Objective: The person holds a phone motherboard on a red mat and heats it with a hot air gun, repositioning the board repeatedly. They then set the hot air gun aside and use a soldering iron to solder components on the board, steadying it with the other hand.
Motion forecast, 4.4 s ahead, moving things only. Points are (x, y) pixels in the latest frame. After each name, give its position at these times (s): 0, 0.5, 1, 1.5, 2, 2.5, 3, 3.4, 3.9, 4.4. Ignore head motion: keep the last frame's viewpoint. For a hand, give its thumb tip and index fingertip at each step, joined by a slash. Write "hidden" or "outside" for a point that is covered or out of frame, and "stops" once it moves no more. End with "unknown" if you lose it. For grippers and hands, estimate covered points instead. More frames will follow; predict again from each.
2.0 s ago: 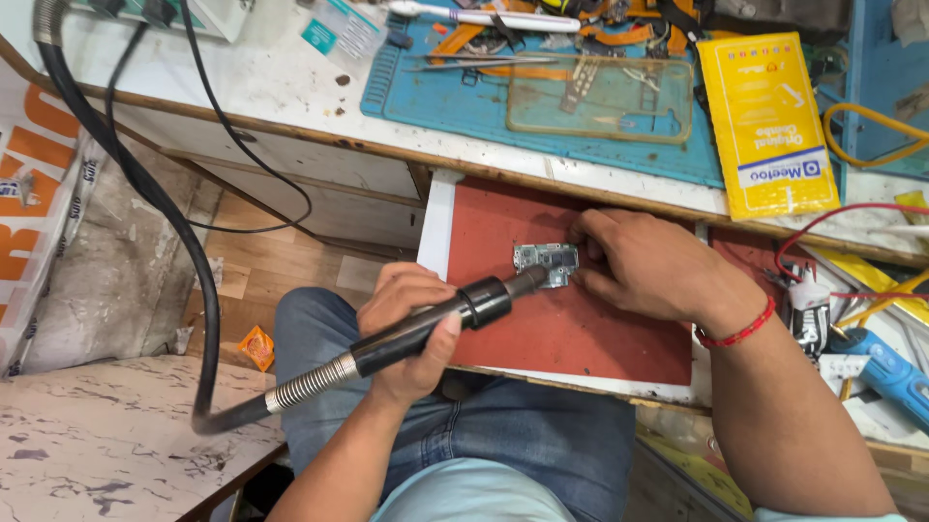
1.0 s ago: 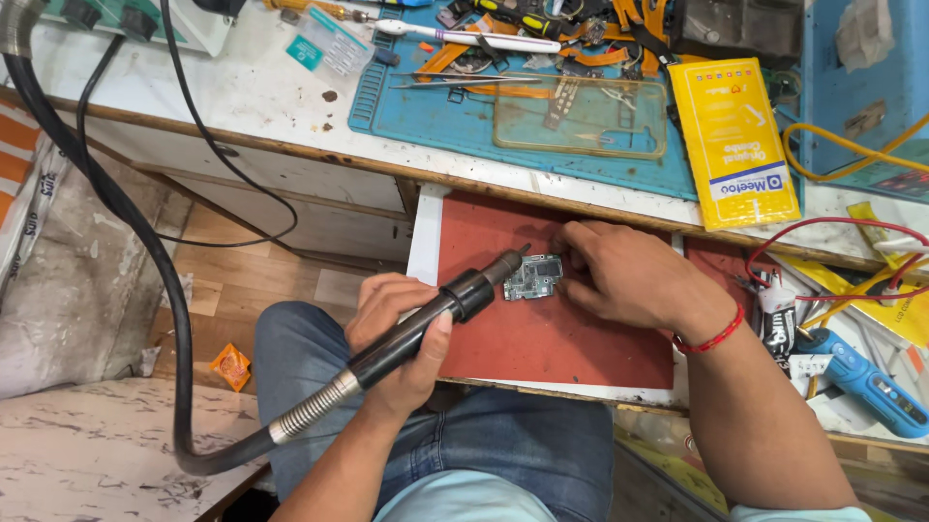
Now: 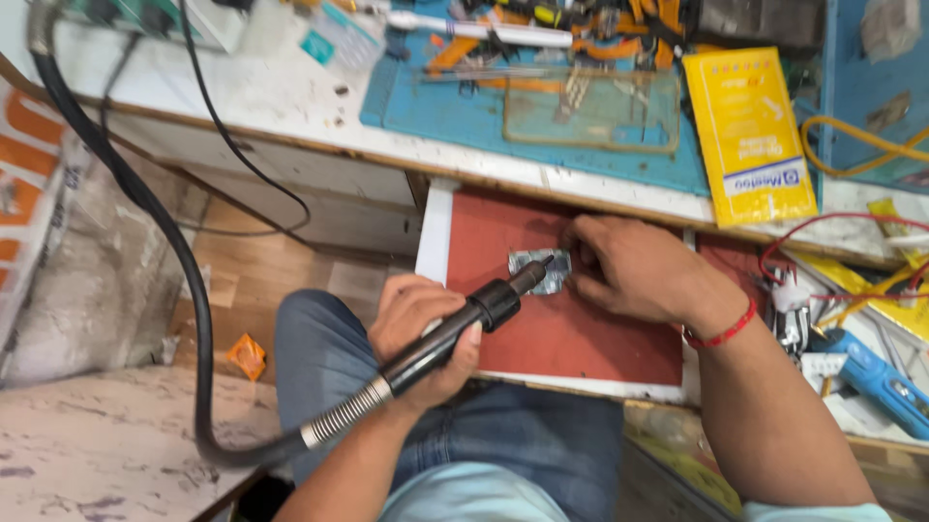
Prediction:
black hot air gun with hose: (436, 345) (430, 351) (421, 355) (406, 351) (405, 362) (412, 362) (435, 354) (423, 346) (429, 348) (439, 355)
small phone motherboard: (540, 270) (538, 274) (539, 277) (540, 282) (540, 284) (542, 284) (543, 284) (543, 286) (547, 287) (551, 285)
left hand: (475, 329)/(457, 310) (468, 326)/(453, 310) (458, 330)/(445, 309) (445, 331)/(434, 317) (447, 342)/(435, 328) (452, 339)/(438, 327) (471, 335)/(458, 318) (468, 327)/(454, 316) (478, 328)/(461, 312) (485, 334)/(468, 318)

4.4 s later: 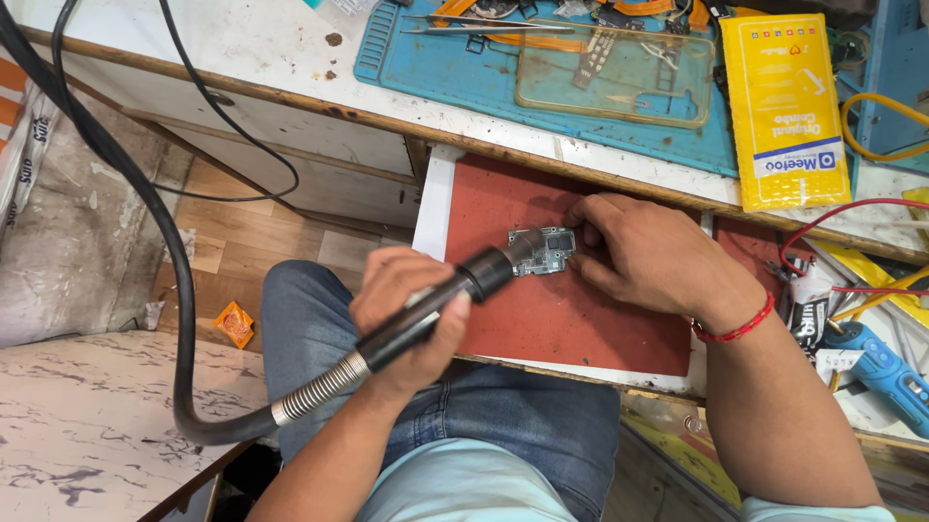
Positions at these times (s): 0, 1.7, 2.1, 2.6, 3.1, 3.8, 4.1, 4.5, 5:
black hot air gun with hose: (415, 320) (400, 331) (405, 333) (413, 339) (408, 342) (400, 342) (405, 349) (397, 346) (402, 340)
left hand: (467, 300)/(449, 282) (449, 304)/(436, 288) (457, 309)/(441, 290) (460, 314)/(444, 300) (453, 313)/(438, 292) (446, 315)/(431, 296) stops

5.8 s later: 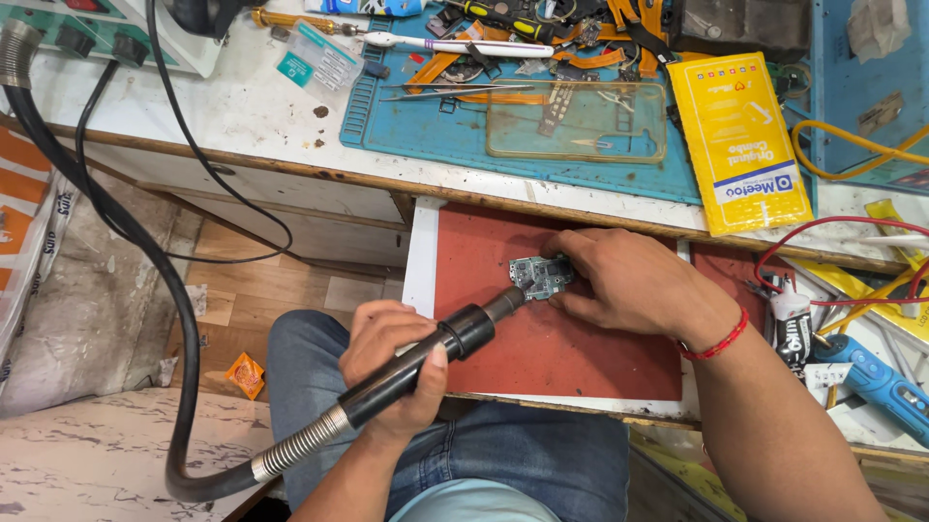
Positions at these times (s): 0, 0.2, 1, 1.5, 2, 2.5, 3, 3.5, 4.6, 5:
black hot air gun with hose: (399, 376) (395, 371) (396, 377) (398, 374) (410, 371) (410, 368) (408, 367) (399, 368) (395, 355) (407, 374)
small phone motherboard: (541, 277) (541, 278) (542, 276) (538, 281) (530, 285) stops
left hand: (437, 339)/(423, 326) (437, 341)/(423, 328) (436, 345)/(425, 330) (439, 346)/(427, 331) (452, 344)/(437, 327) stops
right hand: (563, 299)/(553, 254) (561, 299)/(552, 254) (574, 290)/(559, 249) (573, 287)/(573, 254) (565, 295)/(558, 259) (562, 299)/(555, 263) (563, 297)/(555, 259) (563, 296)/(555, 261) (562, 295)/(557, 261) (562, 295)/(550, 257)

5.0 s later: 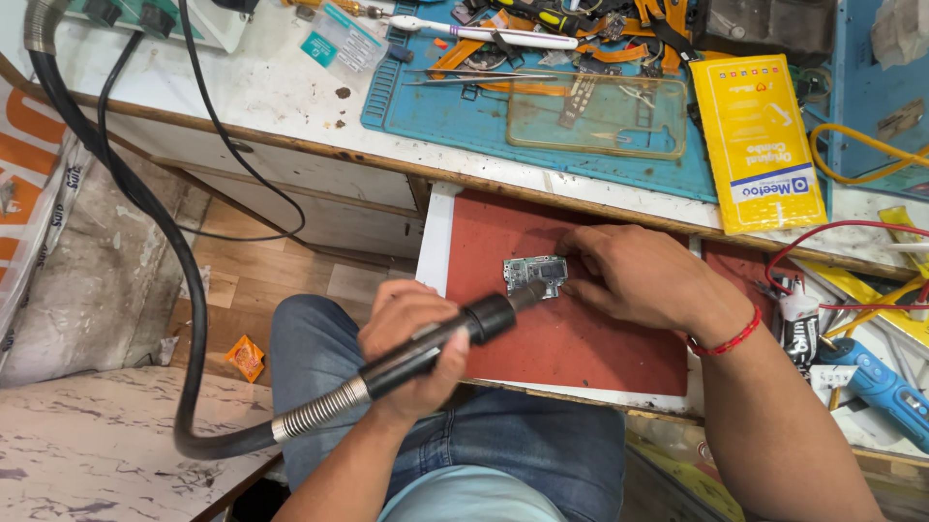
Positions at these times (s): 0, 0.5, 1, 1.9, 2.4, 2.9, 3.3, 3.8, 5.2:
black hot air gun with hose: (420, 355) (412, 354) (421, 360) (410, 354) (409, 359) (414, 362) (393, 351) (391, 344) (401, 358)
left hand: (462, 327)/(449, 313) (457, 325)/(445, 310) (462, 332)/(450, 316) (454, 328)/(443, 313) (450, 326)/(439, 312) (452, 329)/(440, 312) (448, 328)/(435, 310) stops

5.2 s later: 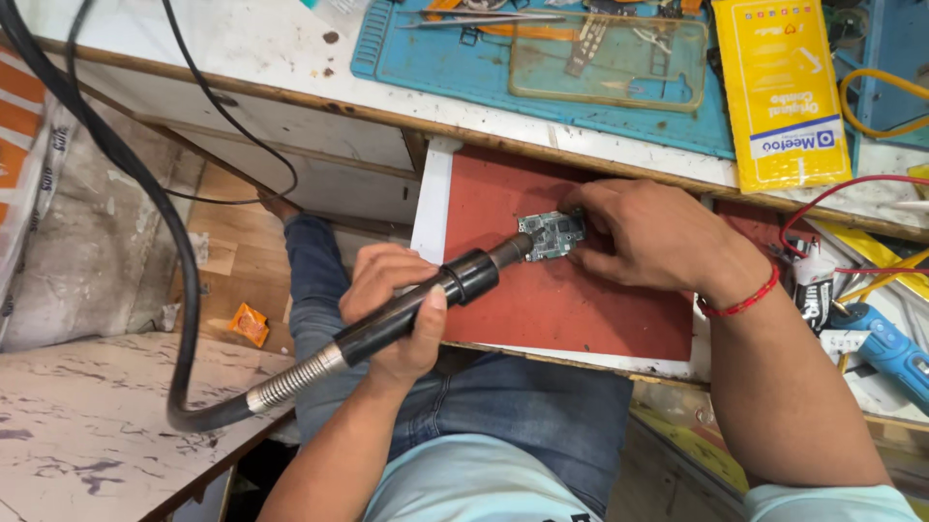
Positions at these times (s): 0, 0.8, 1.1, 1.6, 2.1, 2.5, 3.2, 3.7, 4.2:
black hot air gun with hose: (396, 319) (398, 303) (397, 302) (412, 308) (404, 305) (417, 322) (411, 324) (404, 325) (397, 305)
small phone motherboard: (552, 235) (542, 237) (538, 241) stops
left hand: (439, 285)/(428, 270) (448, 280)/(433, 267) (452, 287)/(438, 269) (461, 291)/(448, 273) (458, 288)/(441, 272) (457, 292)/(442, 275) (458, 296)/(443, 282) (453, 298)/(438, 285) (449, 285)/(434, 269)

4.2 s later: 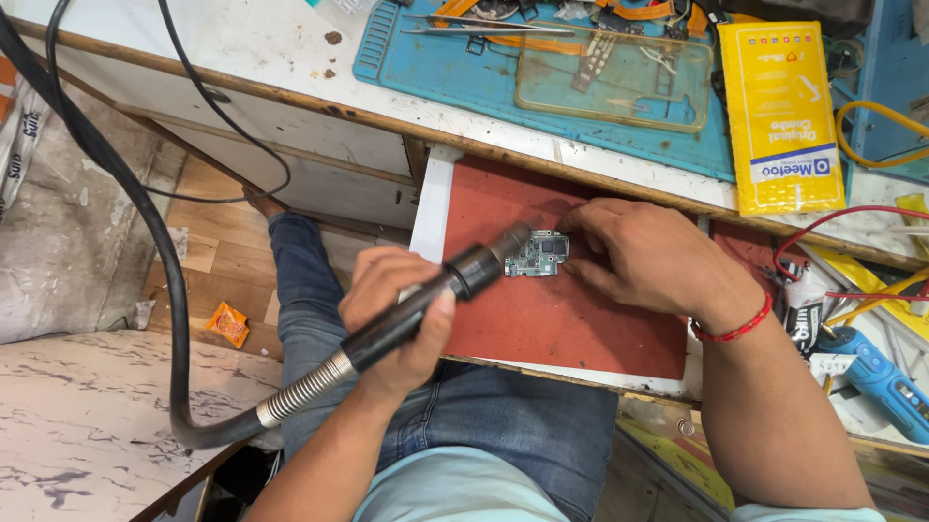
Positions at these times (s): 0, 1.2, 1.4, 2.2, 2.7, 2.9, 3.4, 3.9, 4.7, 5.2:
black hot air gun with hose: (402, 319) (411, 329) (413, 335) (382, 340) (402, 348) (396, 330) (403, 341) (411, 354) (402, 355) (397, 342)
left hand: (457, 300)/(441, 283) (456, 305)/(443, 290) (455, 307)/(444, 293) (429, 313)/(422, 284) (441, 321)/(433, 287) (438, 306)/(429, 276) (443, 309)/(431, 287) (448, 319)/(436, 299) (437, 318)/(424, 302) (445, 321)/(428, 304)
right hand: (577, 269)/(566, 228) (581, 269)/(570, 224) (567, 287)/(555, 222) (571, 278)/(563, 228) stops

